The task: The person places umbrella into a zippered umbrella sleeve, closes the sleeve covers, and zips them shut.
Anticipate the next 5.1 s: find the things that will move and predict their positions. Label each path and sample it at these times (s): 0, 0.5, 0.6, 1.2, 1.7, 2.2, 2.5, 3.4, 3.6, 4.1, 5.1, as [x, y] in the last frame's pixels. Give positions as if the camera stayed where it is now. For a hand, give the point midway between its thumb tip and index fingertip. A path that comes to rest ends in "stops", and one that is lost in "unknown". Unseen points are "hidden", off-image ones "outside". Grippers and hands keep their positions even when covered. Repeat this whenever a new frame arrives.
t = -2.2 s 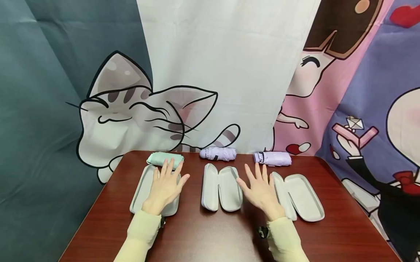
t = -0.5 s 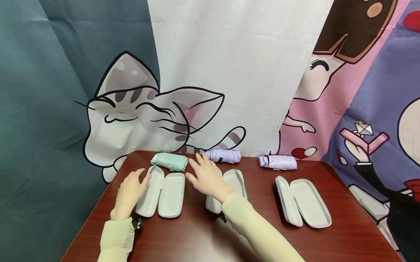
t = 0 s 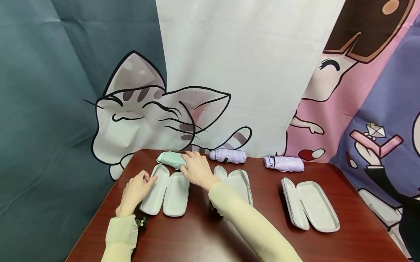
mint green folded umbrella: [174, 160] [170, 159] [169, 159] [170, 159] [173, 160] [177, 156] [180, 156] [181, 173] [183, 181] [183, 190] [181, 186]
right hand: [180, 160] [170, 156] [168, 155] [170, 160] [174, 163] [178, 159] [181, 160] [183, 173] [183, 182] [185, 189] [181, 181]

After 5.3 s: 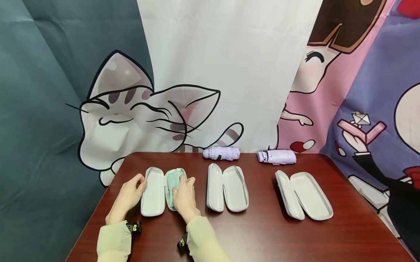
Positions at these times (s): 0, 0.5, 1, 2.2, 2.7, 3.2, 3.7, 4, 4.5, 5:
mint green zippered umbrella case: [164, 191] [163, 192] [164, 192] [172, 190] [176, 191] stops
left hand: [143, 184] [144, 182] [148, 179] [171, 178] [179, 182] [179, 183] [181, 184] [176, 179] [161, 179] [162, 186]
right hand: [175, 183] [178, 188] [186, 186] [186, 189] [186, 189] [188, 189] [187, 186] [183, 185] [174, 190] [172, 194]

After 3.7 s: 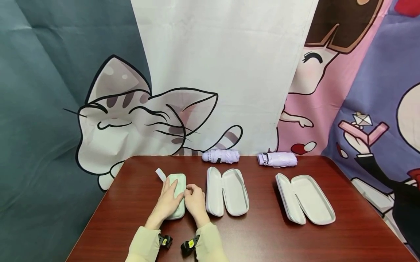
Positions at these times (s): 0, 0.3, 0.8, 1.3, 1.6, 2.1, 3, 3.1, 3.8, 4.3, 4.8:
mint green zippered umbrella case: [175, 196] [174, 195] [173, 196] [173, 196] [173, 197] [173, 197] [169, 199] [169, 200] [168, 202] [165, 203] [163, 202]
left hand: [179, 187] [174, 183] [159, 182] [160, 190] [161, 192] [160, 192] [157, 198] [157, 198] [154, 204] [145, 214] [139, 216]
right hand: [185, 189] [181, 188] [172, 193] [170, 198] [172, 199] [169, 196] [171, 202] [171, 203] [170, 205] [168, 206] [166, 206]

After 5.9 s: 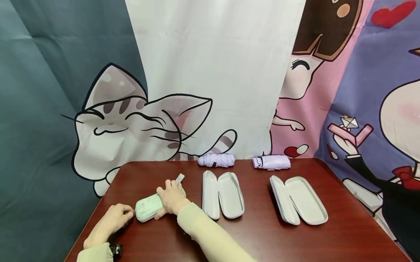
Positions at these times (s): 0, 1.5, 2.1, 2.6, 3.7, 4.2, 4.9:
left hand: [131, 217] [132, 216] [136, 215] [136, 213] [141, 214] [142, 209] [141, 210]
right hand: [156, 209] [154, 205] [154, 203] [148, 207] [148, 204] [151, 198] [154, 203]

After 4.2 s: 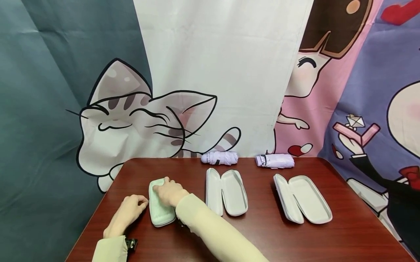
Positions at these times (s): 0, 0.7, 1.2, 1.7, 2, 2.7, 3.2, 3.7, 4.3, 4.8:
left hand: [145, 205] [145, 206] [142, 207] [137, 206] [135, 206] [135, 204] [137, 201] [138, 199] [139, 200] [144, 199]
right hand: [155, 195] [157, 200] [165, 203] [165, 202] [164, 202] [161, 207] [162, 204] [163, 204] [163, 203] [164, 200]

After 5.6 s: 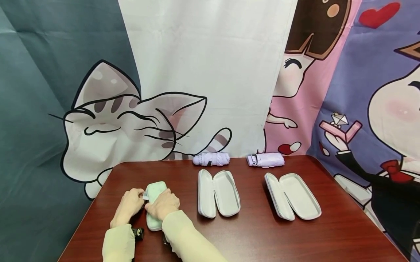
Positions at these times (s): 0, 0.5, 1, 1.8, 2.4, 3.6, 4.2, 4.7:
left hand: [141, 200] [142, 197] [140, 196] [138, 179] [174, 175] [201, 187] stops
right hand: [154, 203] [155, 201] [158, 200] [189, 169] [203, 157] [210, 160] [212, 163] [213, 159]

